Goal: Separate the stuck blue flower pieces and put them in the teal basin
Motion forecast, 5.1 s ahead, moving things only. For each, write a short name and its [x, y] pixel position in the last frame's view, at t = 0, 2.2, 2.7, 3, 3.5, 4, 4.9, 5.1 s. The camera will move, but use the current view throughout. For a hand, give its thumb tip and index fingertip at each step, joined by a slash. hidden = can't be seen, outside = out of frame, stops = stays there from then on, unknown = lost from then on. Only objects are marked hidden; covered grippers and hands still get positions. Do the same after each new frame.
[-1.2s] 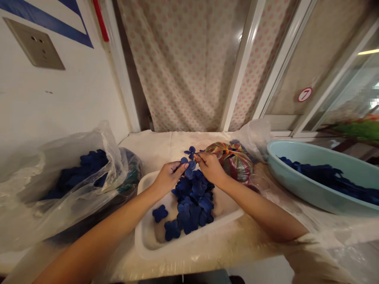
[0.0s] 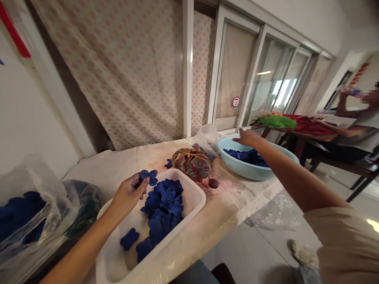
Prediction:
stack of blue fabric flower pieces: [149, 177] [136, 186] [139, 189] [140, 189] [141, 190] [146, 179] [142, 179] [141, 179]
small clump of blue flower pieces: hidden hidden [211, 144] [211, 135] [199, 131] hidden hidden hidden
left hand: [153, 177]/[148, 185] [141, 180]/[149, 183] [144, 182]/[150, 187] [144, 183]/[151, 188] [149, 185]/[148, 194] [150, 180]/[148, 189] [138, 178]/[139, 187] [138, 177]/[141, 186]

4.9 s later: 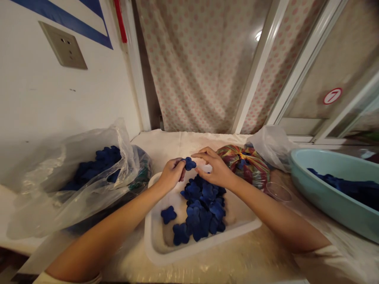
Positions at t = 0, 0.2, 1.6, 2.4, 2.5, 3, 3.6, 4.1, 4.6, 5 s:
left hand: [186, 161]/[186, 170] [187, 160]/[188, 170] [191, 161]/[190, 172] [190, 157]/[186, 168] [192, 160]/[188, 170] [195, 166]/[193, 173] [189, 161]/[189, 167] [196, 167]/[195, 172] [200, 170]/[195, 174] [201, 174]/[199, 170]
right hand: [196, 169]/[192, 157] [197, 168]/[191, 168] [197, 170]/[190, 169] [191, 174]/[195, 175] [192, 173]/[193, 164] [196, 172]/[197, 173] [192, 175]/[194, 169] [196, 170]/[198, 170] [194, 175]/[200, 175] [197, 172]/[202, 176]

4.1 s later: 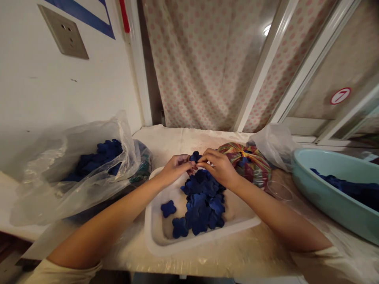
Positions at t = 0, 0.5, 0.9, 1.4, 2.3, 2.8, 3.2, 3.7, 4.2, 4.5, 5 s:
single blue flower piece: hidden hidden hidden hidden hidden hidden hidden hidden [200, 157] [208, 170] hidden
left hand: [197, 163]/[197, 168] [201, 166]/[196, 170] [202, 170]/[200, 166] [190, 157]/[189, 153] [194, 158]/[190, 154] [189, 156]/[188, 154] [197, 162]/[194, 158] [196, 159]/[193, 154] [188, 152]/[180, 148] [187, 152]/[180, 148] [196, 164]/[191, 152]
right hand: [197, 165]/[199, 166] [195, 170]/[201, 170] [198, 168]/[203, 172] [195, 170]/[190, 163] [194, 172]/[199, 172] [196, 167]/[192, 161] [196, 169]/[198, 169] [194, 170]/[203, 171] [203, 158]/[209, 164] [195, 170]/[194, 158] [197, 167]/[199, 168]

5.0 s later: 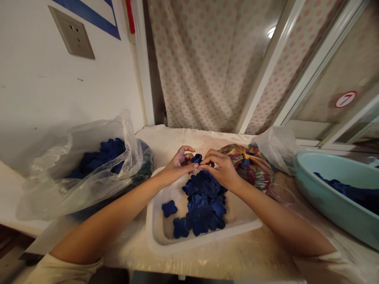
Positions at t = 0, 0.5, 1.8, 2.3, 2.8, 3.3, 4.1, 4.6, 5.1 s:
stack of blue fabric flower pieces: [197, 159] [187, 156] [196, 162] [196, 159] [196, 162] [195, 163] [193, 160] [190, 155] [194, 159]
single blue flower piece: hidden hidden hidden hidden hidden hidden hidden [195, 170] [208, 168]
left hand: [198, 165]/[194, 153] [185, 153]/[180, 148] [198, 166]/[194, 154] [199, 166]/[194, 155] [198, 166]/[196, 156] [198, 168]/[198, 158] [190, 160]/[187, 155] [186, 158]/[188, 153] [188, 157]/[194, 159]
right hand: [199, 167]/[201, 169] [192, 186]/[197, 184] [200, 165]/[197, 163] [198, 166]/[201, 169] [198, 166]/[197, 167] [201, 170]/[198, 168] [193, 180]/[204, 178] [194, 171]/[203, 176] [194, 175]/[213, 172]

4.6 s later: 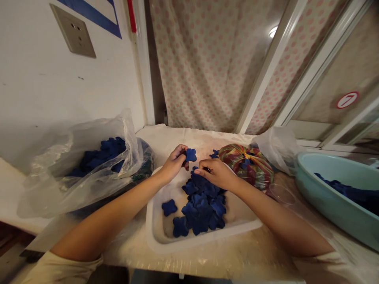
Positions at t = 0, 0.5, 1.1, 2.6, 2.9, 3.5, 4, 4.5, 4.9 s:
stack of blue fabric flower pieces: [190, 155] [194, 158] [193, 160] [198, 163] [193, 158] [196, 160] [200, 160] [200, 164] [198, 155]
single blue flower piece: [195, 170] [208, 167] hidden hidden hidden hidden hidden hidden hidden
left hand: [186, 158]/[188, 152] [188, 156]/[194, 158] [189, 156]/[194, 156] [197, 163]/[194, 155] [191, 157]/[186, 151] [191, 162]/[188, 153] [204, 172]/[198, 167] [204, 171]/[202, 175] [200, 162]/[198, 167]
right hand: [194, 171]/[203, 176] [194, 174]/[213, 171] [199, 164]/[197, 166] [205, 155]/[208, 160] [207, 154]/[212, 153] [201, 162]/[199, 164] [203, 160]/[204, 164] [201, 163]/[204, 169] [200, 161]/[196, 160]

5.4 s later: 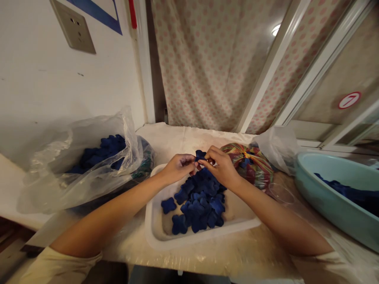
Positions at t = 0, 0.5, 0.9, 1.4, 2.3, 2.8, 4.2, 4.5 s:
single blue flower piece: hidden [206, 157] [214, 164] hidden hidden hidden hidden hidden
left hand: [200, 165]/[198, 171] [202, 163]/[198, 172] [200, 156]/[195, 167] [199, 158]/[192, 169] [201, 162]/[195, 172] [200, 161]/[197, 170] [201, 165]/[199, 171] [198, 161]/[197, 167]
right hand: [200, 160]/[207, 165] [204, 156]/[210, 162] [210, 150]/[215, 150] [198, 163]/[194, 160] [203, 161]/[201, 162] [203, 159]/[196, 157] [202, 157]/[202, 164] [203, 157]/[198, 155]

